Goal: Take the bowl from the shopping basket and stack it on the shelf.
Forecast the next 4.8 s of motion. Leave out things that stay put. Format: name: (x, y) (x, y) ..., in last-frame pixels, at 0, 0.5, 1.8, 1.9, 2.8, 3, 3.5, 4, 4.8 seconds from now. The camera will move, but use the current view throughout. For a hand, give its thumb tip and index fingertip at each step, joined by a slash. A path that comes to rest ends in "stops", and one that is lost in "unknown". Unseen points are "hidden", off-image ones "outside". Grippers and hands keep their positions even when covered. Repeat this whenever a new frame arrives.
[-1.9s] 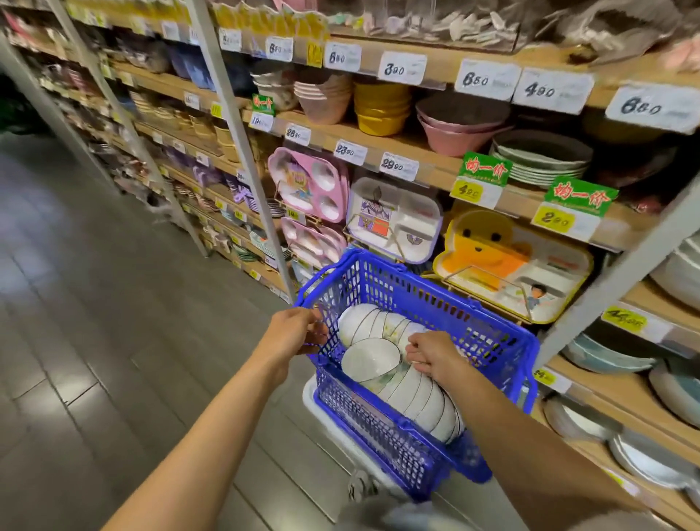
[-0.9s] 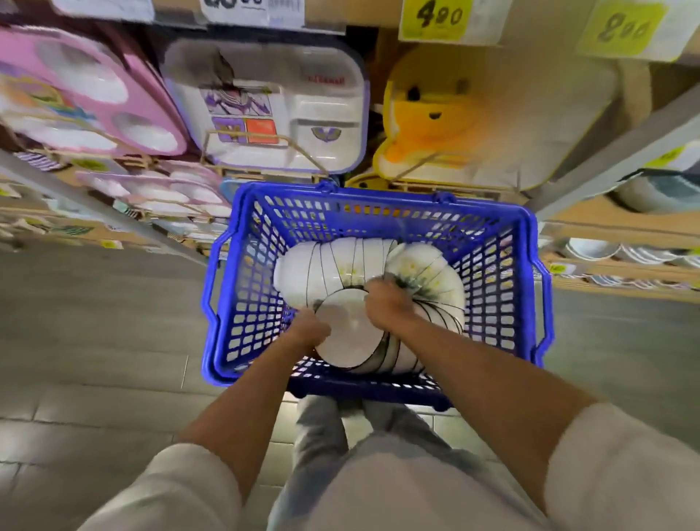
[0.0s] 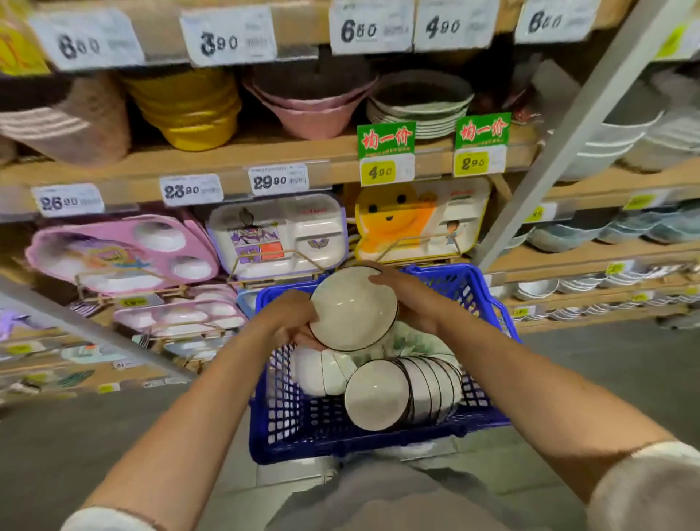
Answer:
white floral bowl with dark rim: (353, 308) (464, 206) outside outside outside outside outside outside outside
left hand: (310, 323)/(322, 313) (412, 182)/(424, 191) outside outside outside outside outside outside outside
right hand: (371, 278)/(356, 267) (511, 183)/(484, 160) outside outside outside outside outside outside outside

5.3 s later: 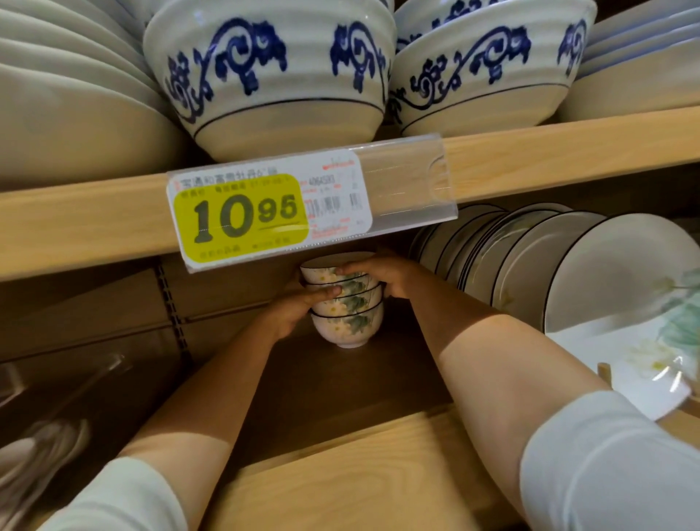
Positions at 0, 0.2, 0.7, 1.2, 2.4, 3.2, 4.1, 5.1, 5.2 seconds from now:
left hand: (341, 291)/(329, 265) (341, 291)/(327, 265) (343, 290)/(332, 267) (353, 309)/(335, 282) (352, 309)/(331, 284) (309, 301)/(302, 295) unknown
right hand: (332, 273)/(347, 256) (332, 274)/(344, 257) (332, 271)/(342, 262) (351, 245)/(366, 254) (359, 242)/(374, 260) (390, 276)/(378, 287) unknown

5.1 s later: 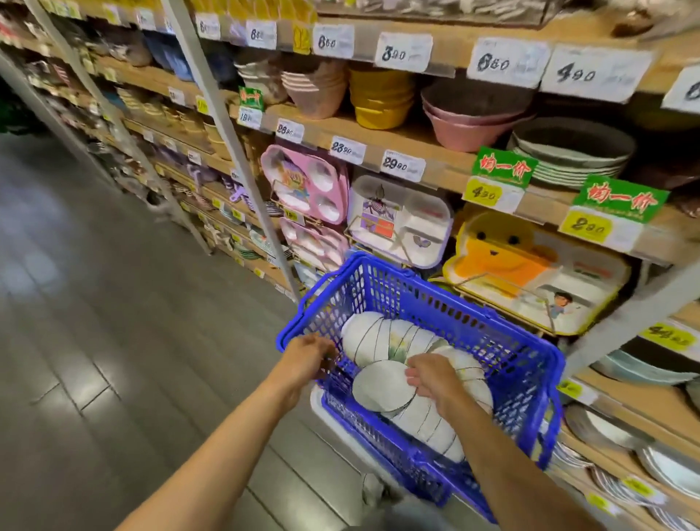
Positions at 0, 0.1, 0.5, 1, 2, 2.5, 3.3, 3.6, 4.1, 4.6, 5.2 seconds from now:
white floral bowl with dark rim: (383, 386) (383, 386) (379, 385) (382, 396) (424, 289) (518, 291) hidden hidden hidden hidden outside
left hand: (327, 345)/(335, 351) (329, 328)/(337, 334) (360, 348)/(360, 351) (361, 382)/(371, 375) (389, 283)/(396, 284) (484, 247)/(504, 256) outside unknown
right hand: (411, 367)/(409, 366) (407, 361)/(405, 361) (393, 365)/(400, 368) (411, 368)/(411, 367) (447, 299)/(457, 272) (560, 324)/(578, 297) unknown

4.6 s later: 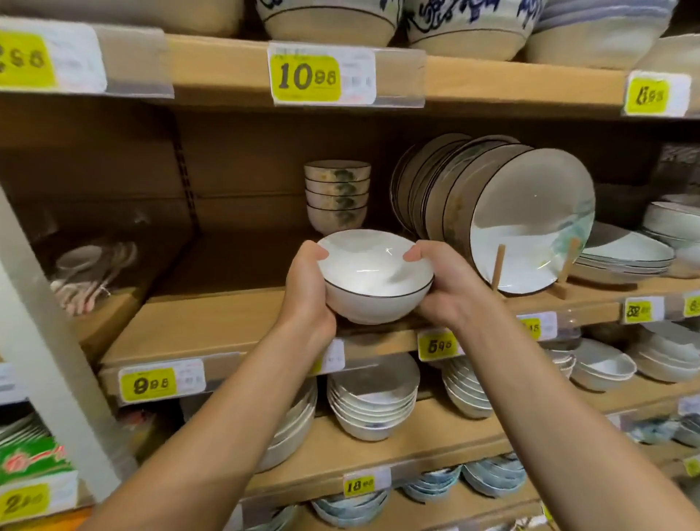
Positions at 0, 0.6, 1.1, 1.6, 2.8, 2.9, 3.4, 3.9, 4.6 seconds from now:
white floral bowl with dark rim: (373, 276) (371, 249) (372, 252) (370, 245) (336, 213) (334, 221) (337, 173) (336, 150) (340, 139)
left hand: (331, 257)/(347, 244) (342, 234)/(325, 234) (328, 243)/(335, 235) (340, 215)/(326, 222) (313, 199)/(313, 213) (317, 209)/(322, 219) (330, 156)/(324, 159) (311, 149)/(313, 143) (326, 144)/(324, 131)
right hand: (407, 268)/(386, 251) (386, 240)/(377, 225) (384, 231)/(366, 222) (392, 227)/(371, 226) (369, 185)/(352, 193) (368, 192)/(350, 201) (356, 153)/(349, 156) (364, 130)/(360, 130) (365, 125)/(351, 130)

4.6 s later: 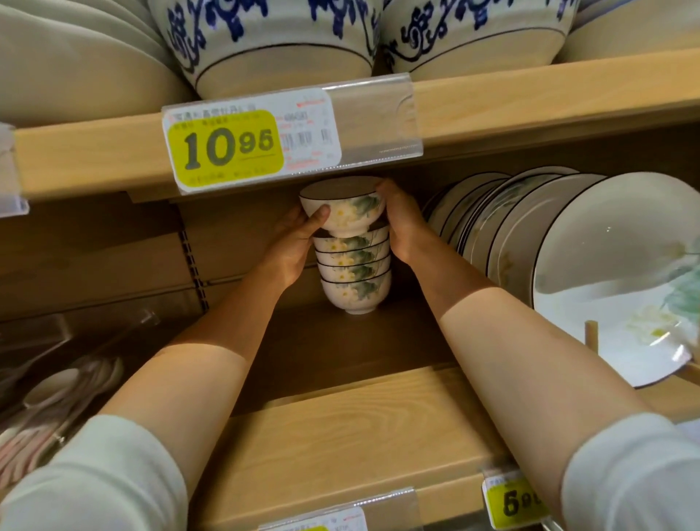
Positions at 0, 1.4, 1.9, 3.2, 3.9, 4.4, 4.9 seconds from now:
white floral bowl with dark rim: (343, 205) (344, 225) (342, 225) (348, 224) (350, 229) (350, 229) hidden
left hand: (329, 213)/(327, 198) (334, 230)/(337, 228) (333, 230)/(334, 226) (315, 224)/(318, 233) (191, 418)/(246, 404) unknown
right hand: (372, 185)/(357, 192) (376, 207)/(368, 215) (377, 206)/(375, 212) (392, 218)/(384, 229) (462, 346)/(411, 365) outside unknown

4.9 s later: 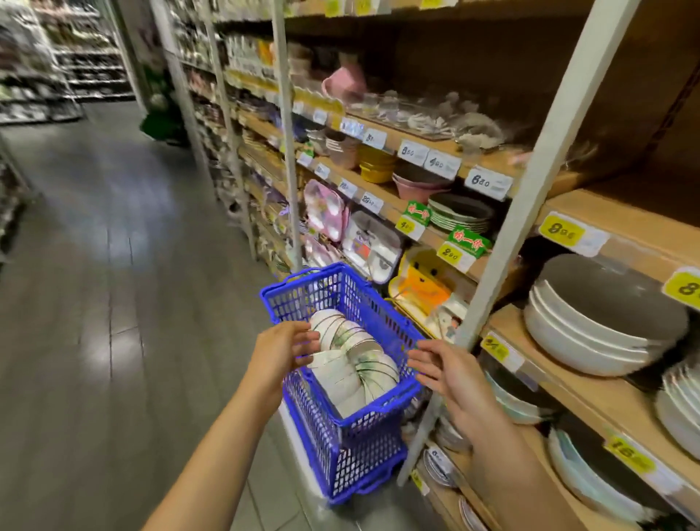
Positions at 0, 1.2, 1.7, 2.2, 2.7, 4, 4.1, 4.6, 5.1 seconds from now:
white floral bowl with dark rim: (327, 367) (327, 367) (321, 366) (320, 367) (344, 311) (381, 229) (396, 250) (548, 359) outside
left hand: (303, 328)/(313, 327) (303, 294)/(304, 298) (313, 357)/(314, 361) (311, 354)/(316, 362) (332, 306)/(342, 310) (390, 198)/(405, 201) (403, 214)/(422, 221) (541, 282)/(575, 302) outside
right hand: (426, 344)/(414, 346) (345, 336)/(346, 345) (345, 358)/(350, 357) (345, 359)/(349, 357) (368, 304)/(370, 301) (412, 222)/(420, 213) (434, 244)/(438, 234) (695, 381)/outside outside

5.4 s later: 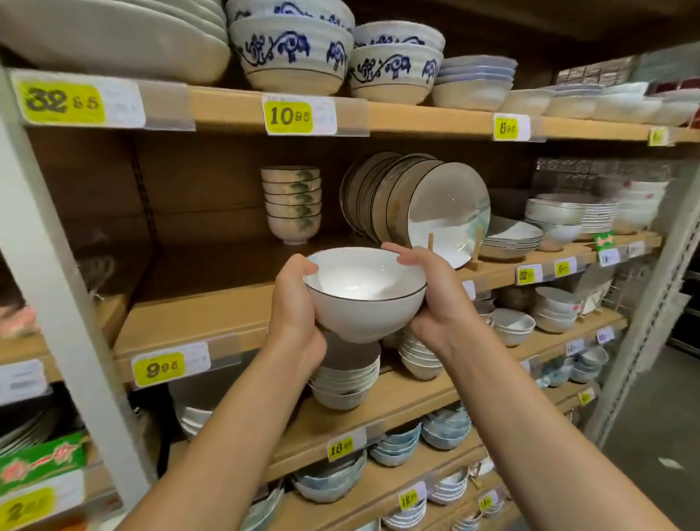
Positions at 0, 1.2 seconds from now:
white floral bowl with dark rim: (364, 292) (333, 246)
left hand: (319, 267)/(335, 257) (308, 226)/(322, 228)
right hand: (397, 264)/(380, 247) (358, 227)/(331, 225)

